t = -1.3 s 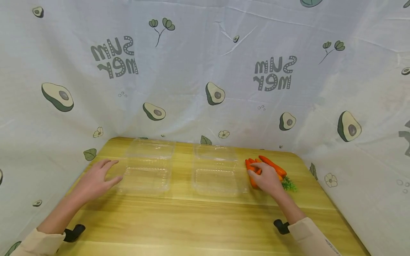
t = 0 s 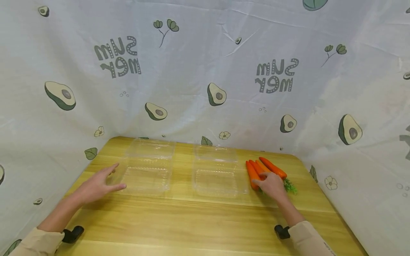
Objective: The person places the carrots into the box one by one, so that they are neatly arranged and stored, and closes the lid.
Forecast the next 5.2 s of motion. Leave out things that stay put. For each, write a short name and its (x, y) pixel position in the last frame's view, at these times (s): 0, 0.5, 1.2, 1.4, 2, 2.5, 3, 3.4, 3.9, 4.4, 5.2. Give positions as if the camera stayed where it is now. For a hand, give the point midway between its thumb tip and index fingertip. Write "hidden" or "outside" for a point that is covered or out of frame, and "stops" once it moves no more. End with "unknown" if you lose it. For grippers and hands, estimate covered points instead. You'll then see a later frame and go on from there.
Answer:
orange carrot with green leaves: (253, 176) (251, 176) (251, 175) (252, 172) (250, 161) (246, 156) (233, 154) (220, 152) (205, 150) (190, 151) (165, 156)
right hand: (265, 179) (264, 186) (264, 186) (265, 183) (264, 168) (259, 163) (249, 161) (235, 159) (220, 156) (207, 156) (181, 161)

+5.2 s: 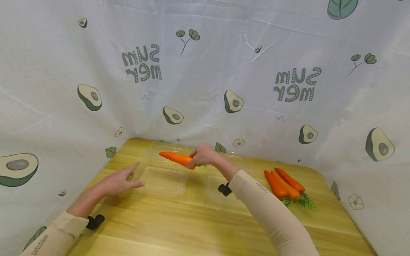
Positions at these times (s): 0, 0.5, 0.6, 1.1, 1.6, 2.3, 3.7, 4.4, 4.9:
orange carrot with green leaves: (179, 159) (168, 162) (166, 163) (162, 168) (163, 170) stops
right hand: (195, 165) (183, 167) (181, 168) (179, 174) (180, 175) (176, 171) (205, 160) (244, 165) (265, 172)

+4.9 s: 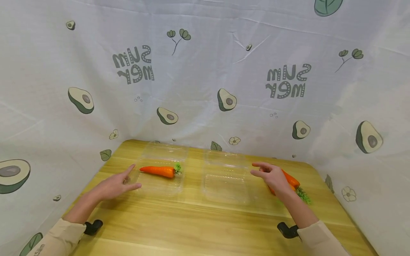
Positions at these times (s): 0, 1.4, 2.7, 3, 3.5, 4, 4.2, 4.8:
orange carrot with green leaves: (271, 188) (271, 188) (269, 182) (268, 181) (269, 182) (269, 182) (267, 178) (256, 168)
right hand: (260, 169) (288, 186) (286, 190) (287, 189) (286, 190) (287, 189) (286, 185) (275, 175)

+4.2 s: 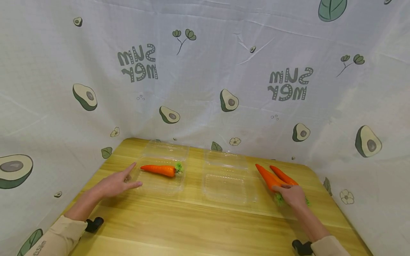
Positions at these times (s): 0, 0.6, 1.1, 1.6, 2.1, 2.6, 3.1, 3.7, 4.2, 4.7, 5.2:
orange carrot with green leaves: (269, 179) (259, 168) (243, 162) (226, 159) (210, 156) (195, 155) (177, 157) (162, 166) (158, 173) (158, 179) (158, 179)
right hand: (286, 187) (275, 176) (260, 170) (244, 165) (227, 160) (211, 158) (194, 160) (178, 167) (174, 173) (175, 182) (177, 181)

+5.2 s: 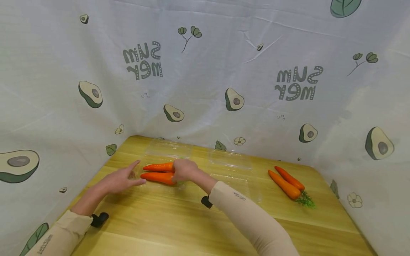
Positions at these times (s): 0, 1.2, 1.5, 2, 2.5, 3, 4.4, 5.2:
left hand: (149, 172) (152, 152) (155, 152) (156, 154) (153, 152) (151, 147) (143, 142) (138, 158)
right hand: (181, 180) (197, 153) (197, 155) (196, 156) (197, 155) (199, 151) (195, 154) (194, 163)

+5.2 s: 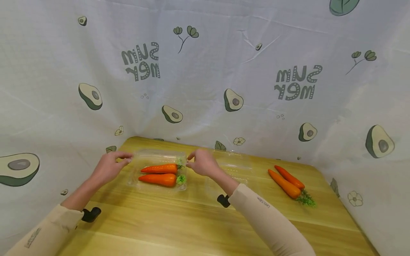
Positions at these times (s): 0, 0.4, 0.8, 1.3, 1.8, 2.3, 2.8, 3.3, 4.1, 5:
left hand: (137, 158) (137, 166) (134, 171) (138, 175) (138, 185) (139, 184) (138, 179) (137, 177) (146, 163) (207, 185)
right hand: (193, 164) (194, 169) (194, 175) (193, 179) (194, 188) (194, 186) (189, 186) (189, 184) (200, 176) (252, 170)

